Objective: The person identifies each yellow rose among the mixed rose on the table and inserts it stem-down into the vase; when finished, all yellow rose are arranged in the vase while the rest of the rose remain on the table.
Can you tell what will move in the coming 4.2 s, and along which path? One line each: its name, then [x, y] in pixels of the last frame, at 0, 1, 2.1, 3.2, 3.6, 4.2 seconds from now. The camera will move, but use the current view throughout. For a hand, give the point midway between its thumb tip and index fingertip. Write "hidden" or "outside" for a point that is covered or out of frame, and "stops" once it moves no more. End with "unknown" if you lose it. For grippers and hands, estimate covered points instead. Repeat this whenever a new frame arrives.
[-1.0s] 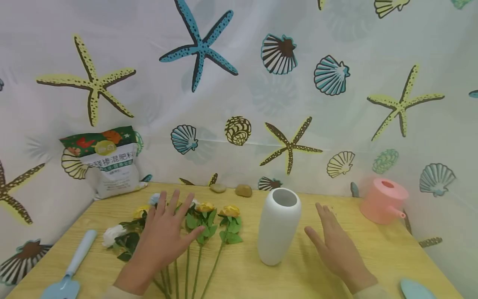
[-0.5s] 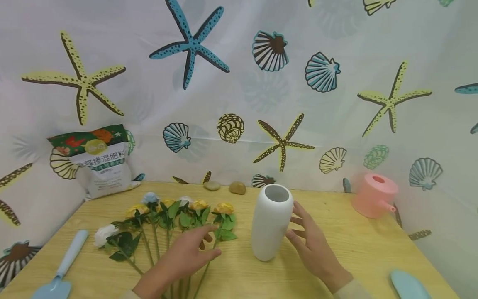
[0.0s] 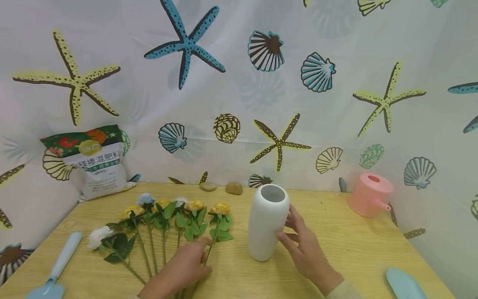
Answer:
yellow rose: [221, 210] [225, 201] [152, 166] [181, 121] [220, 113] [240, 140]
left hand: [208, 250] [215, 236] [194, 185] [224, 165] [247, 168] [262, 191]

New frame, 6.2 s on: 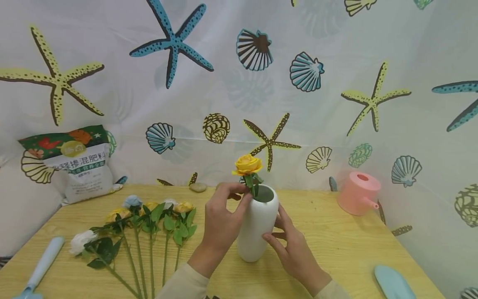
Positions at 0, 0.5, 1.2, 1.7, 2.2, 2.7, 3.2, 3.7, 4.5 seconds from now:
yellow rose: [184, 208] [184, 208] [184, 208] [184, 208] [182, 209] [187, 207] [188, 179] [162, 149] [126, 116]
left hand: [243, 189] [231, 194] [181, 218] [177, 237] [179, 247] [180, 242] [188, 218] [191, 187] [193, 156]

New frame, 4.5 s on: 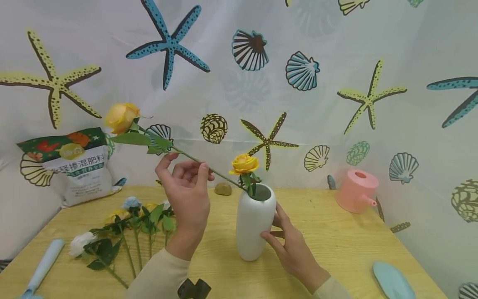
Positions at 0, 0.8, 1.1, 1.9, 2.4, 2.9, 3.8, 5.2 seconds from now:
yellow rose: [122, 118] [189, 113] [206, 129] [214, 135] [243, 155] stops
yellow rose: [151, 208] [151, 208] [151, 208] [151, 208] [151, 208] [151, 208] [151, 208] [127, 126]
left hand: [190, 156] [225, 164] [233, 171] [228, 161] [245, 178] [240, 186] [156, 228] [166, 178]

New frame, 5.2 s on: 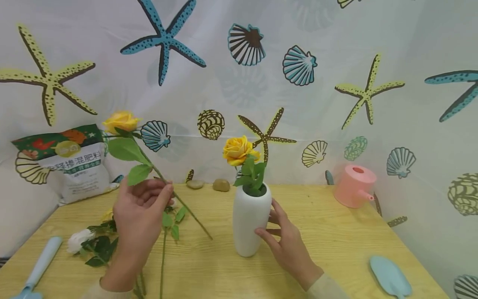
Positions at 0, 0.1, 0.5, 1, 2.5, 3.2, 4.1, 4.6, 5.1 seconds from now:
yellow rose: [122, 124] [111, 107] [128, 83] [196, 118] [232, 156] stops
yellow rose: [108, 216] [108, 216] [108, 216] [108, 216] [108, 216] [108, 216] [108, 216] [115, 212] [115, 178]
left hand: [162, 175] [164, 163] [190, 145] [223, 163] [229, 173] [186, 196] [127, 236] [128, 233] [128, 209]

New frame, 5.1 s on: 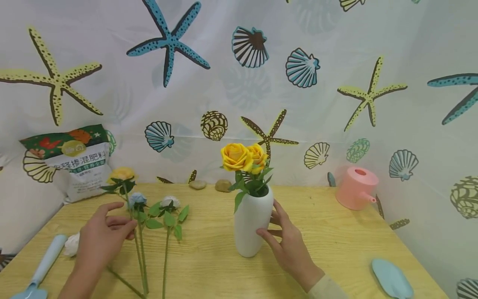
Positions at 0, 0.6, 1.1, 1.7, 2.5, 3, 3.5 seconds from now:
yellow rose: [122, 177] [111, 118] [133, 115] [84, 127] [116, 118] [187, 122] [224, 140]
left hand: [132, 208] [170, 165] [200, 161] [175, 161] [177, 152] [217, 160] [235, 176]

